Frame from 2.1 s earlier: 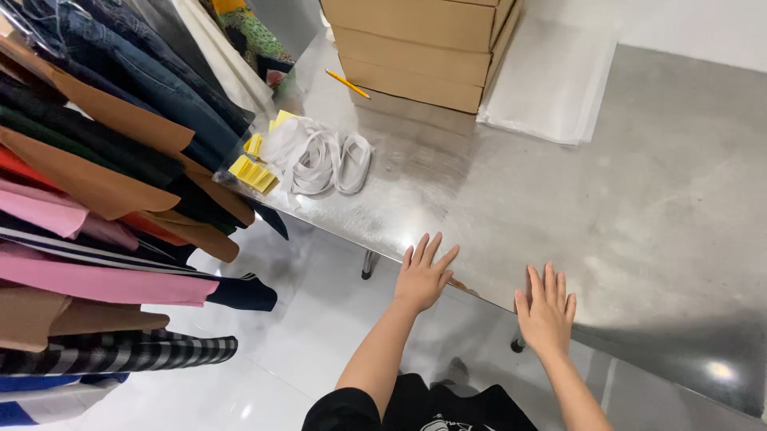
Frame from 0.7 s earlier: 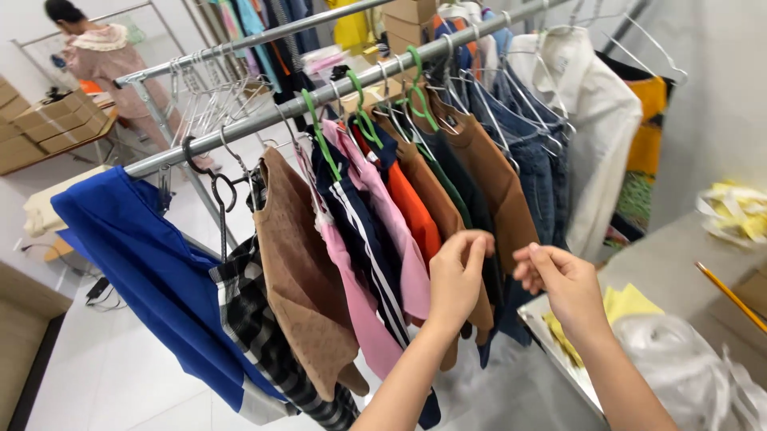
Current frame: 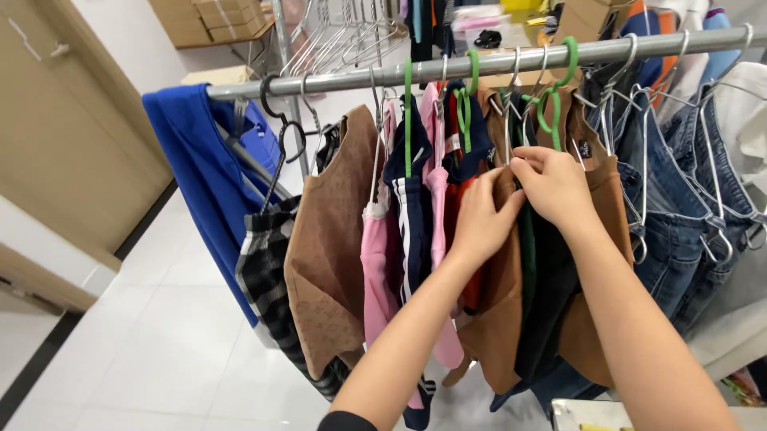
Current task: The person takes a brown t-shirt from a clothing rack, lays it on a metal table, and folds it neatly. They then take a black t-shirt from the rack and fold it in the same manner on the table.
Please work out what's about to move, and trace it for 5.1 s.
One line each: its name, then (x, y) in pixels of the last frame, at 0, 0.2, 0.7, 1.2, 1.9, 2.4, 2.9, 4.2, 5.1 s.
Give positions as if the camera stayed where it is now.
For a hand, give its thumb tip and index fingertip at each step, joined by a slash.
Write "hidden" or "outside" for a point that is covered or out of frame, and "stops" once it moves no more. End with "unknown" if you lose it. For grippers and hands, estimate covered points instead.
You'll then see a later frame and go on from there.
brown t-shirt: (497, 281) (488, 279) (476, 321) (479, 302) (458, 374) (446, 425) outside hidden outside
white wire hanger: (507, 129) (505, 133) (500, 167) (532, 173) (512, 188) (480, 213) (480, 213) hidden hidden
left hand: (525, 192)/(506, 168) (519, 200)/(496, 193) (508, 274)/(491, 270) (489, 284)/(481, 279) (477, 290)/(475, 289) (442, 408)/(442, 407) outside unknown
right hand: (512, 160)/(514, 153) (497, 165)/(498, 164) (499, 170)/(492, 179) (537, 138)/(516, 145) (511, 204)/(503, 187) outside/(465, 429) outside unknown

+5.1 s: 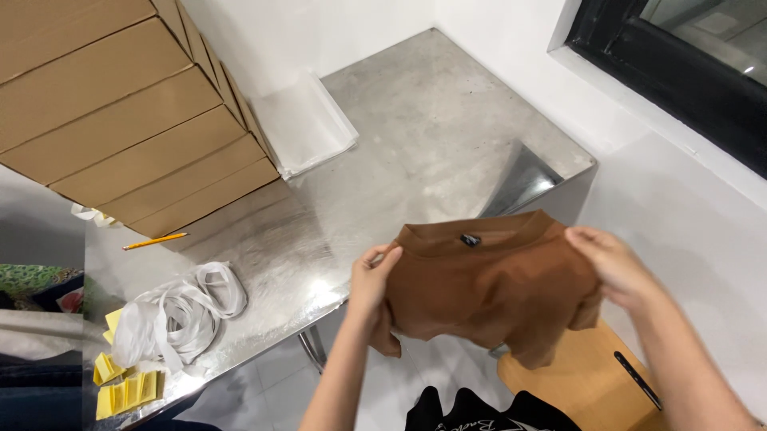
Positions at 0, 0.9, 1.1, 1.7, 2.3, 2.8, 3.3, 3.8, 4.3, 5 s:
brown t-shirt: (489, 287) (474, 304) (481, 291) (484, 296) (519, 288) (540, 281) (565, 279) (549, 272) (523, 251) (553, 257)
left hand: (401, 248)/(402, 246) (471, 270)/(470, 258) (493, 284)/(484, 258) (485, 273)/(484, 245) (465, 267)/(481, 264) (482, 307)/(480, 304) (444, 304)/(447, 305) (422, 281)/(421, 280) (400, 289)/(400, 292) (373, 260)/(376, 264)
right hand: (566, 235)/(561, 233) (483, 268)/(470, 278) (488, 255)/(480, 270) (485, 255)/(505, 241) (533, 253)/(549, 239) (567, 235)/(586, 224) (640, 215)/(666, 214) (668, 215)/(665, 207) (637, 191)/(642, 177) (618, 143)/(643, 135)

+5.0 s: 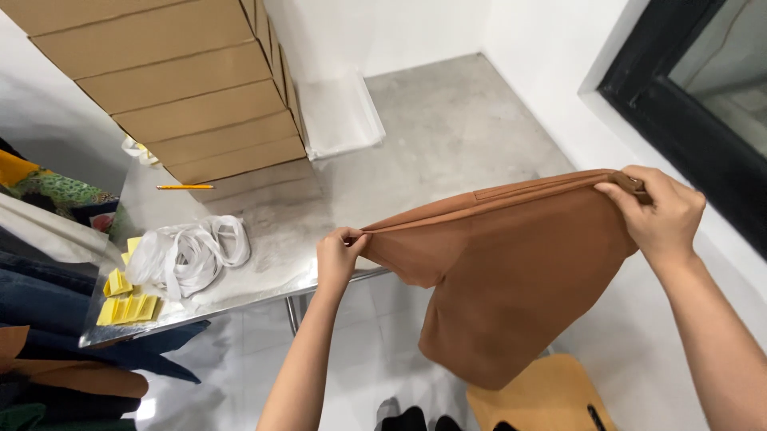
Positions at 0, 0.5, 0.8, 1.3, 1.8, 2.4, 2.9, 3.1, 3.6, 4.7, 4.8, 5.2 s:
brown t-shirt: (521, 269) (481, 167) (467, 149) (446, 141) (441, 143) (444, 139) (443, 141) (443, 145) (448, 149) (460, 169) stops
left hand: (364, 238)/(366, 242) (352, 164)/(348, 147) (351, 137)/(355, 142) (352, 143)/(355, 149) (371, 150)/(369, 149) (386, 156)/(374, 152) (391, 164)/(366, 146) (390, 169)/(364, 151) (394, 166)/(377, 132) (424, 188)/(410, 165) (421, 170)/(406, 156) (418, 135)/(420, 134)
right hand: (601, 179)/(624, 176) (555, 70)/(574, 66) (509, 41)/(526, 43) (450, 83)/(467, 84) (438, 102)/(440, 90) (405, 143)/(402, 134) (398, 149)/(397, 142) (420, 186)/(409, 177) (386, 137)/(397, 151) (481, 164)/(483, 160) (484, 157)/(482, 154) (442, 156)/(441, 150)

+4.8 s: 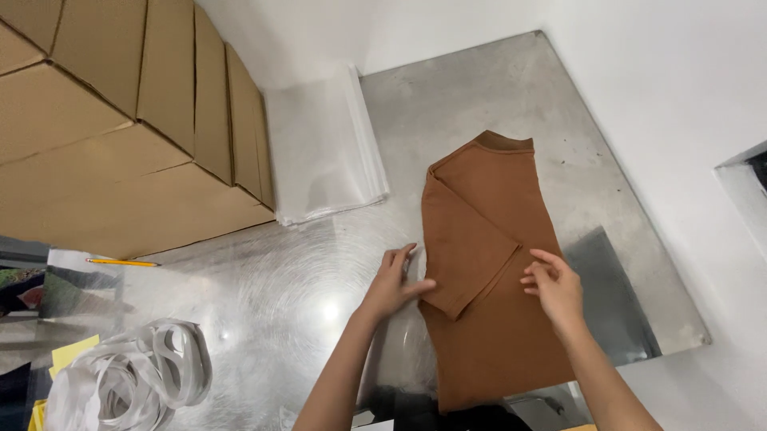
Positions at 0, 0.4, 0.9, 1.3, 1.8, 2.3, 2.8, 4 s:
brown t-shirt: (497, 273) (489, 252) (492, 241) (488, 241) (497, 265) (497, 269) stops
left hand: (435, 286)/(414, 245) (435, 193)/(439, 186) (430, 180)/(418, 159) (435, 181)/(430, 170) (432, 225)/(437, 214) (434, 186)/(423, 190) (440, 195)/(427, 199) (433, 217)/(428, 203)
right hand: (535, 266)/(532, 253) (470, 242)/(468, 228) (517, 167)/(526, 153) (514, 151)/(522, 149) (552, 188)/(540, 206) (532, 181)/(540, 172) (532, 185)/(533, 183) (525, 197)/(528, 188)

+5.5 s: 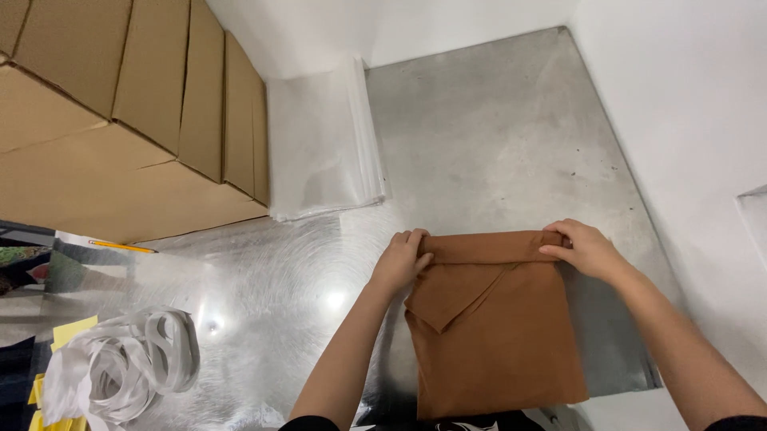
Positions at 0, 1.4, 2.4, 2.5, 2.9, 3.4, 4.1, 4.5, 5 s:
brown t-shirt: (495, 317) (493, 350) (484, 353) (484, 356) (482, 351) (473, 333) (474, 355) (475, 348) (462, 366)
left hand: (428, 256)/(425, 237) (433, 314)/(427, 281) (419, 338)/(423, 331) (418, 328)/(420, 317) (412, 339)/(409, 297) (409, 280)/(405, 253) (422, 327)/(425, 275) (418, 301)/(434, 266) (405, 330)/(423, 316)
right hand: (540, 251)/(545, 235) (531, 306)/(531, 278) (549, 312)/(539, 307) (535, 304)/(537, 297) (512, 317)/(516, 290) (521, 275)/(522, 253) (504, 317)/(520, 282) (517, 308)/(540, 297) (518, 369)/(527, 357)

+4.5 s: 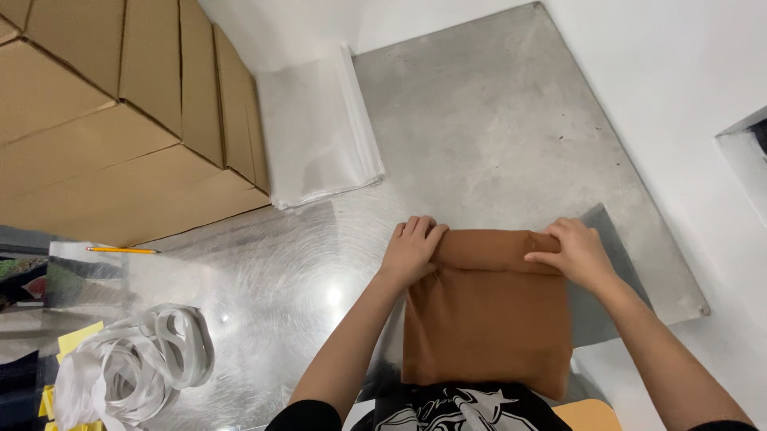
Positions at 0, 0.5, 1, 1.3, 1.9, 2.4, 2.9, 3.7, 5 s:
brown t-shirt: (489, 302) (480, 317) (477, 325) (487, 290) (481, 292) (478, 298) (521, 262) (681, 237) hidden
left hand: (430, 265)/(443, 229) (422, 289)/(439, 271) (409, 309)/(428, 296) (414, 286)/(431, 273) (420, 285)/(437, 271) (408, 311)/(427, 297) (441, 283)/(448, 269) (455, 276)/(458, 252) outside
right hand: (526, 260)/(546, 248) (532, 316)/(540, 303) (527, 317)/(541, 287) (535, 276)/(545, 252) (539, 323)/(537, 303) (496, 318)/(508, 280) (546, 302)/(567, 267) (632, 248)/(669, 211) outside

